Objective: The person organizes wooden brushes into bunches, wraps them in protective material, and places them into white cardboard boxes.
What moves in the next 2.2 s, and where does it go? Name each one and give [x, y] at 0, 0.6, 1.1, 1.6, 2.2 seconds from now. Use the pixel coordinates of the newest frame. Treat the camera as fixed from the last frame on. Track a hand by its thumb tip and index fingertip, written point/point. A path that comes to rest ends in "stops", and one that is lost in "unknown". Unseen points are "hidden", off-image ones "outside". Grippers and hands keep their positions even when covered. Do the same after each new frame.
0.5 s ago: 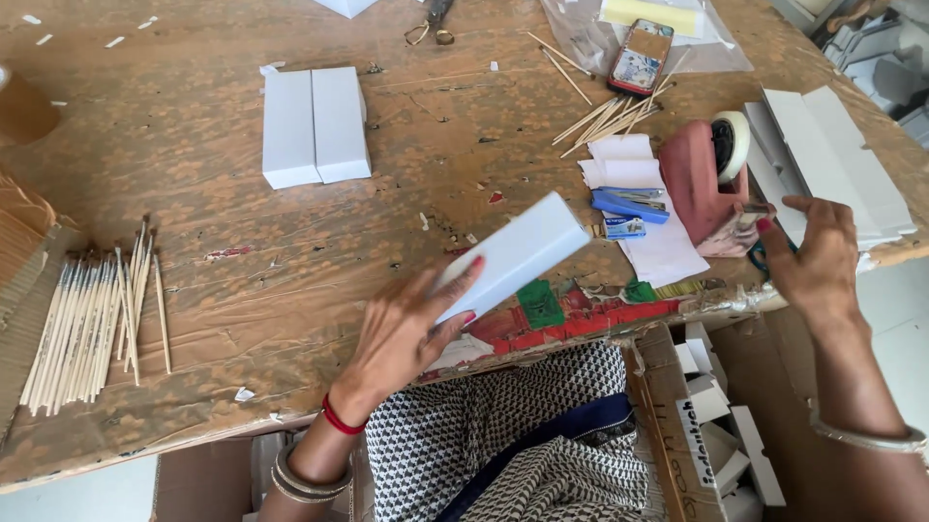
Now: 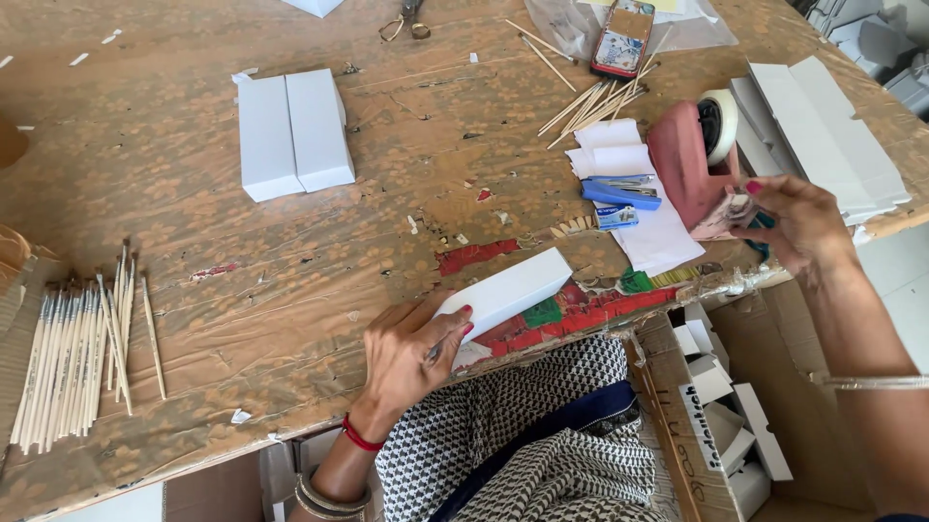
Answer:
long white cardboard box: [502, 294] [501, 297] [508, 302] [480, 307] [469, 272]
left hand: [464, 327]/[465, 314] [456, 325]/[461, 317] [453, 339]/[479, 310] [411, 360]/[429, 297] [478, 268]/[476, 252]
right hand: [758, 187]/[751, 187] [742, 253]/[733, 254] [541, 302]/[484, 332] [579, 302]/[570, 268] [758, 207]/[776, 182]

